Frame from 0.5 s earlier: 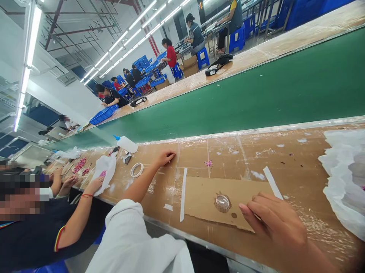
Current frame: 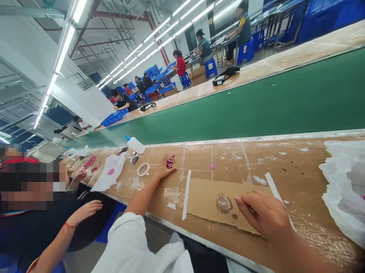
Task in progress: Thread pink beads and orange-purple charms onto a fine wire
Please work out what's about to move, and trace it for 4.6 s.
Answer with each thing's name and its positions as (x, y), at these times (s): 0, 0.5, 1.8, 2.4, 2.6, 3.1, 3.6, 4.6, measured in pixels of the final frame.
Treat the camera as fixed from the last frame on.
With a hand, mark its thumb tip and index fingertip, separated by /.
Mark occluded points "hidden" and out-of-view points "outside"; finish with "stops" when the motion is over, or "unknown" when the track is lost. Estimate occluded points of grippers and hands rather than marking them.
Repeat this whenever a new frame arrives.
pile of orange-purple charms: (170, 162) hidden (173, 179) stops
orange-purple charm: hidden hidden (196, 170) (196, 170) (198, 172) (201, 177) (204, 184) hidden
thin wire-like pick: hidden hidden (220, 170) (217, 168) (216, 171) (212, 184) (211, 186) (216, 189)
left hand: (176, 167)/(171, 152) (181, 172)/(185, 170) (195, 167)/(201, 169) (199, 168)/(200, 171) (202, 172)/(208, 174) (205, 182)/(212, 188) (207, 186)/(211, 190) (212, 187)/(214, 192)
right hand: (236, 195)/(243, 209) (230, 188)/(236, 199) (219, 171)/(221, 172) (218, 168)/(221, 170) (211, 170)/(215, 172) (212, 187)/(208, 185) (212, 188)/(208, 185) (216, 189)/(215, 190)

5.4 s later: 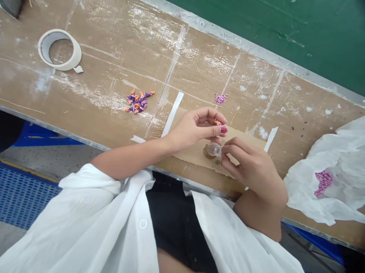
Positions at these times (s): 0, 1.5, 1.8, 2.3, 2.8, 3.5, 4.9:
orange-purple charm: (218, 124) (222, 142) (223, 136) hidden hidden hidden hidden
orange-purple charm: hidden hidden hidden hidden (206, 78) (212, 117) (222, 148)
thin wire-like pick: (221, 152) (234, 151) (250, 138) hidden hidden (229, 108) (238, 139)
left hand: (239, 130)/(222, 125) (242, 152)/(226, 146) (239, 147)/(232, 141) (232, 170)/(206, 152) (207, 99)/(206, 118) (219, 107)/(208, 116) (247, 146)/(230, 142)
right hand: (225, 152)/(224, 159) (231, 150)/(231, 154) (259, 130)/(258, 134) (154, 101)/(150, 95) (201, 87)/(203, 84) (230, 113)/(227, 110) (233, 139)/(235, 142)

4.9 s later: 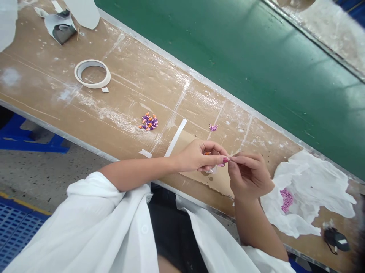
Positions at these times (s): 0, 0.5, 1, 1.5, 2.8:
orange-purple charm: (222, 164) (221, 165) (222, 167) (219, 154) (224, 162)
left hand: (239, 163)/(226, 160) (239, 162)/(226, 163) (242, 164)/(225, 165) (225, 149)/(223, 145) (236, 161)/(223, 161)
right hand: (227, 159)/(230, 160) (228, 159)/(229, 164) (228, 161)/(230, 166) (224, 166)/(226, 171) (229, 163)/(230, 170)

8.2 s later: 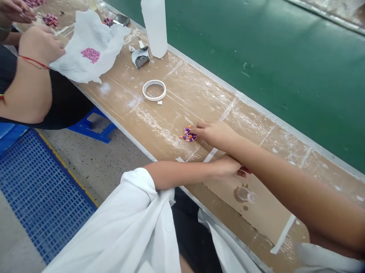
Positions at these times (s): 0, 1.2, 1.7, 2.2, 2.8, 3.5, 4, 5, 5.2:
orange-purple charm: hidden (262, 170) (259, 169) (262, 171) (273, 182) hidden hidden (266, 177) (269, 180)
thin wire-like pick: hidden (267, 159) (267, 160) (272, 169) (282, 188) (282, 192) (281, 193) (281, 194) (282, 189)
left hand: (249, 162)/(254, 162) (283, 179)/(256, 176) (276, 176)/(260, 167) (277, 175)/(262, 171) (291, 189)/(269, 185) (281, 194)/(271, 192) (276, 194)/(270, 195) (279, 180)/(265, 171) (284, 183)/(267, 178)
right hand: (200, 133)/(195, 134) (267, 159)/(261, 158) (269, 160)/(263, 161) (268, 162)/(267, 165) (278, 186)/(280, 188) (281, 190)/(284, 197) (280, 192)/(282, 201) (284, 195)/(285, 202) (288, 190)/(289, 198)

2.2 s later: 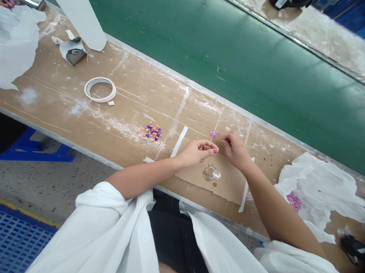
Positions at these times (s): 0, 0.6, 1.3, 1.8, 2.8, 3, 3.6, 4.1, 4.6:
orange-purple charm: (216, 151) (224, 159) hidden hidden (220, 156) (221, 157) (225, 161) hidden hidden
thin wire-like pick: (225, 146) (230, 161) (231, 165) (230, 166) (232, 167) (231, 163) (228, 164) hidden hidden
left hand: (225, 152)/(217, 151) (234, 161)/(223, 162) (230, 167)/(225, 168) (228, 168)/(225, 170) (228, 155)/(219, 150) (231, 157)/(221, 156) (233, 164)/(223, 161) (234, 170)/(222, 163) (234, 172)/(224, 164)
right hand: (223, 140)/(223, 143) (228, 160)/(228, 162) (230, 163)/(232, 169) (230, 165)/(232, 172) (234, 167)/(234, 173) (235, 162)/(235, 168) (229, 163)/(229, 170) (229, 165)/(228, 173) (229, 166)/(228, 173)

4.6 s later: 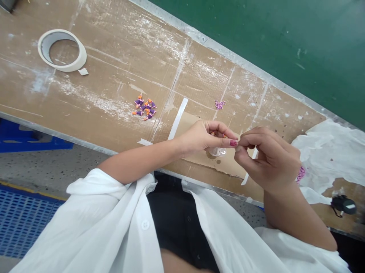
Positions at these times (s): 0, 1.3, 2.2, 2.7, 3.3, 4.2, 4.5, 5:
orange-purple charm: hidden (156, 108) (182, 119) (202, 104) (221, 131) (223, 134) (224, 134) (228, 138)
thin wire-like pick: hidden hidden hidden hidden (228, 108) (226, 112) (235, 112) (234, 133)
left hand: (248, 150)/(232, 140) (260, 158)/(236, 153) (244, 183)/(224, 182) (239, 135)/(227, 142) (230, 124)/(218, 131) (234, 131)/(224, 132) (230, 130)/(225, 133) (244, 135)/(226, 139)
right hand: (239, 143)/(238, 151) (156, 111)/(155, 109) (193, 120)/(192, 115) (202, 109)/(206, 115) (227, 112)/(224, 112) (228, 112)/(224, 115) (234, 113)/(233, 117) (232, 133)/(231, 136)

